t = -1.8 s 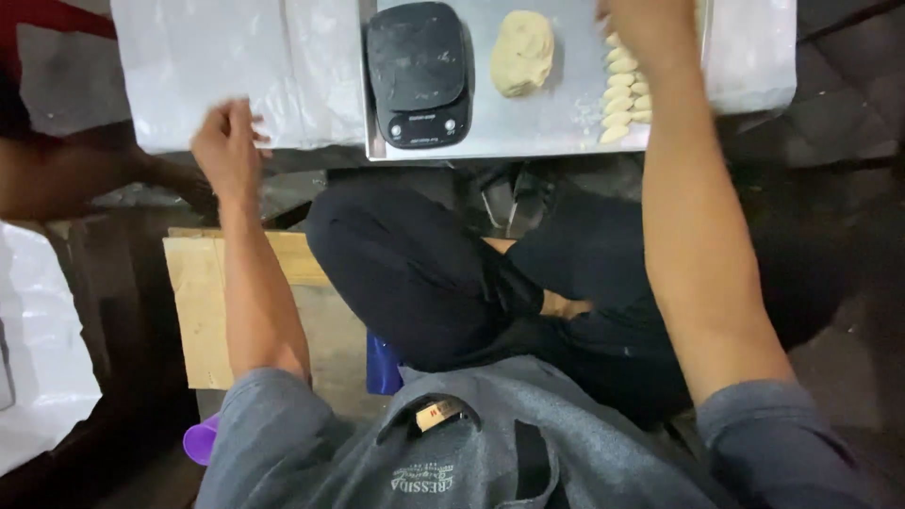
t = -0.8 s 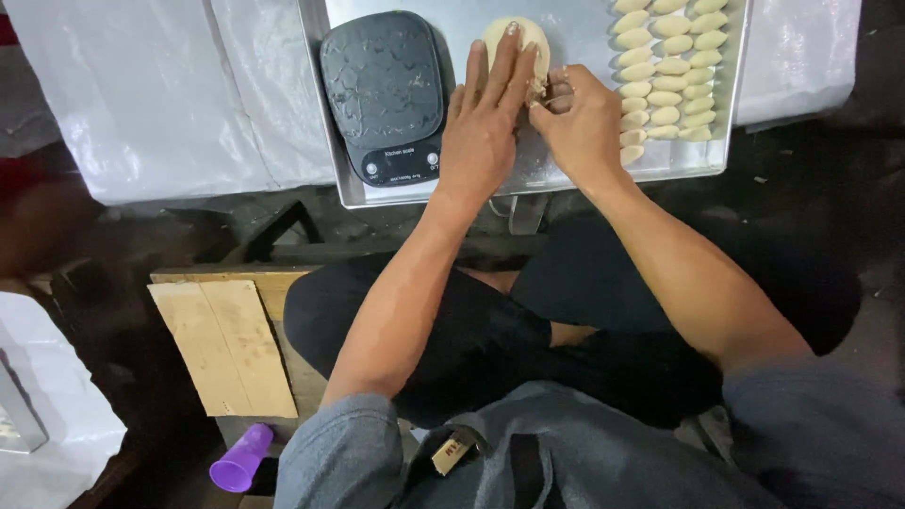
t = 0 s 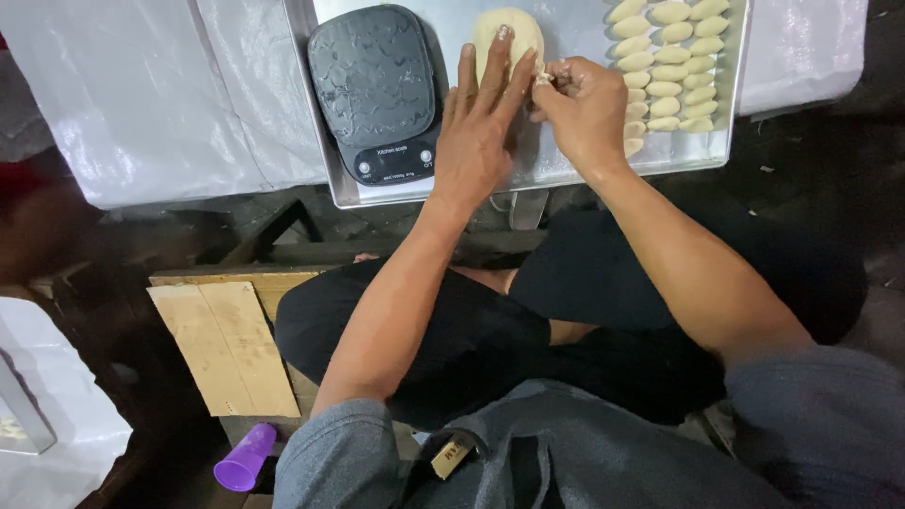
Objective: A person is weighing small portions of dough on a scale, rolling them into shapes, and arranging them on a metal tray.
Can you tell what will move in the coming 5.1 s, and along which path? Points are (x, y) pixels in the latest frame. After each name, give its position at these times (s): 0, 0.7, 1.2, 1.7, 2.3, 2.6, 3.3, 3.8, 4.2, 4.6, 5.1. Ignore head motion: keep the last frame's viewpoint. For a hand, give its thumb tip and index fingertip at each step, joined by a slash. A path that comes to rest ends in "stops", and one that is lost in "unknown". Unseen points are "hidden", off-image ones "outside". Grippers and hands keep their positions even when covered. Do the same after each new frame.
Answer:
small dough piece: (543, 78) (508, 78) (451, 55) (494, 82) (427, 64) (487, 82) (500, 86) (506, 99) (504, 87) (506, 97) hidden
left hand: (486, 133)/(529, 56) (523, 103)/(503, 61) (450, 70)/(446, 48) (499, 96)/(496, 78) (430, 75)/(395, 44) (479, 89)/(475, 72) (497, 99)/(495, 75) (492, 98)/(504, 106) (493, 98)/(496, 76) (490, 100)/(495, 95) (531, 145)/(531, 152)
right hand: (538, 84)/(536, 85) (525, 83)/(493, 96) (514, 93)/(517, 57) (512, 98)/(518, 83) (524, 78)/(535, 59) (510, 87)/(520, 57) (513, 93)/(512, 79) (511, 106)/(515, 84) (514, 88)/(514, 78) (512, 103)/(517, 92) (532, 99)/(517, 33)

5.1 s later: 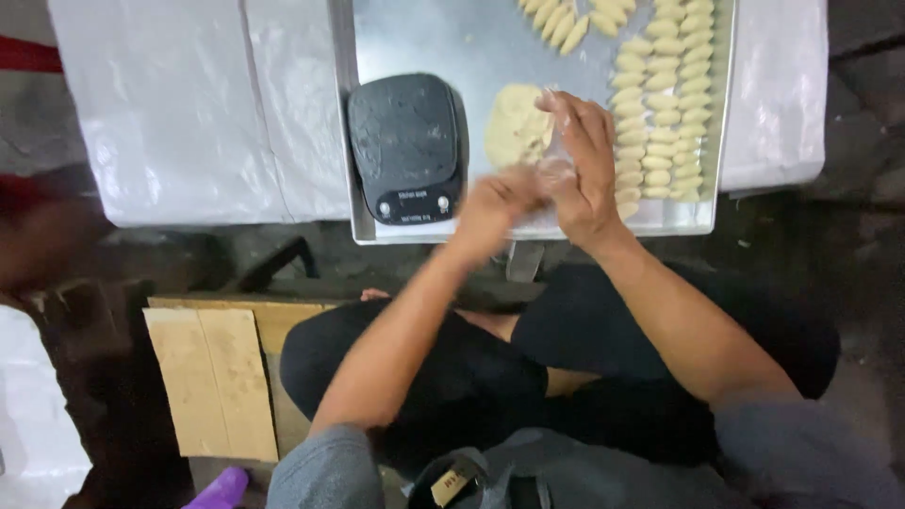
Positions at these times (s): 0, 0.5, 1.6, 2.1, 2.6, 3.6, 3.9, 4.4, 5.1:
small dough piece: hidden hidden hidden hidden (568, 200) (541, 152) (570, 119) (610, 75) (601, 72)
left hand: (544, 198)/(544, 203) (502, 206)/(536, 191) (524, 206)/(518, 173) (532, 196)/(538, 142) (491, 160)/(539, 121) (526, 153)/(518, 141) (502, 147)/(499, 127) (503, 151)/(508, 137) (501, 153)/(506, 138)
right hand: (554, 157)/(546, 104) (577, 190)/(596, 88) (548, 209)/(552, 125) (575, 166)/(576, 88) (622, 127)/(598, 74) (534, 152)/(537, 133) (642, 86)/(653, 68) (627, 70)/(642, 69) (639, 69)/(646, 52)

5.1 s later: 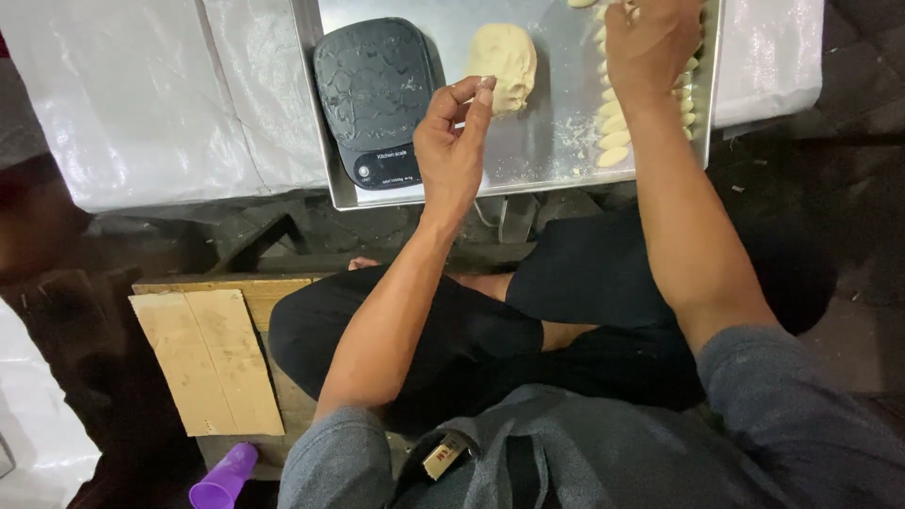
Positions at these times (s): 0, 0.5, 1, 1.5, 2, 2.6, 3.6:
small dough piece: hidden hidden (526, 59) (531, 64) (484, 81) (402, 82) (490, 86)
left hand: (484, 98)/(489, 81) (482, 97)/(487, 82) (530, 136)/(507, 74) (524, 139)/(503, 73) (495, 94)/(474, 72) (406, 84)/(392, 78) (489, 89)/(476, 79)
right hand: outside (584, 22)/(579, 14) (525, 56)/(531, 33) (533, 60)/(539, 53) (518, 71)/(505, 37) (534, 50)/(523, 41) (500, 92)/(491, 74)

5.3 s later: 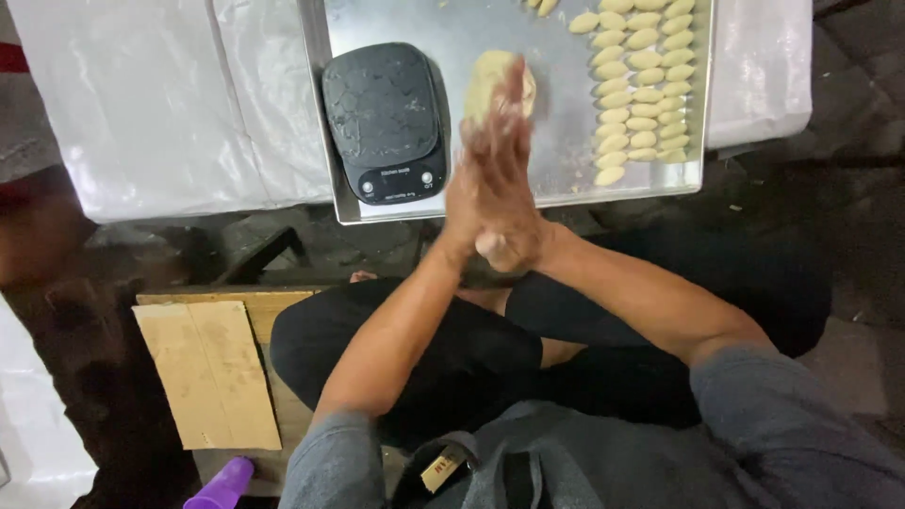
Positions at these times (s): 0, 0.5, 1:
left hand: (466, 120)/(513, 87) (498, 139)/(533, 113) (507, 166)/(501, 133)
right hand: (456, 146)/(473, 80) (542, 155)/(565, 48) (521, 140)/(538, 64)

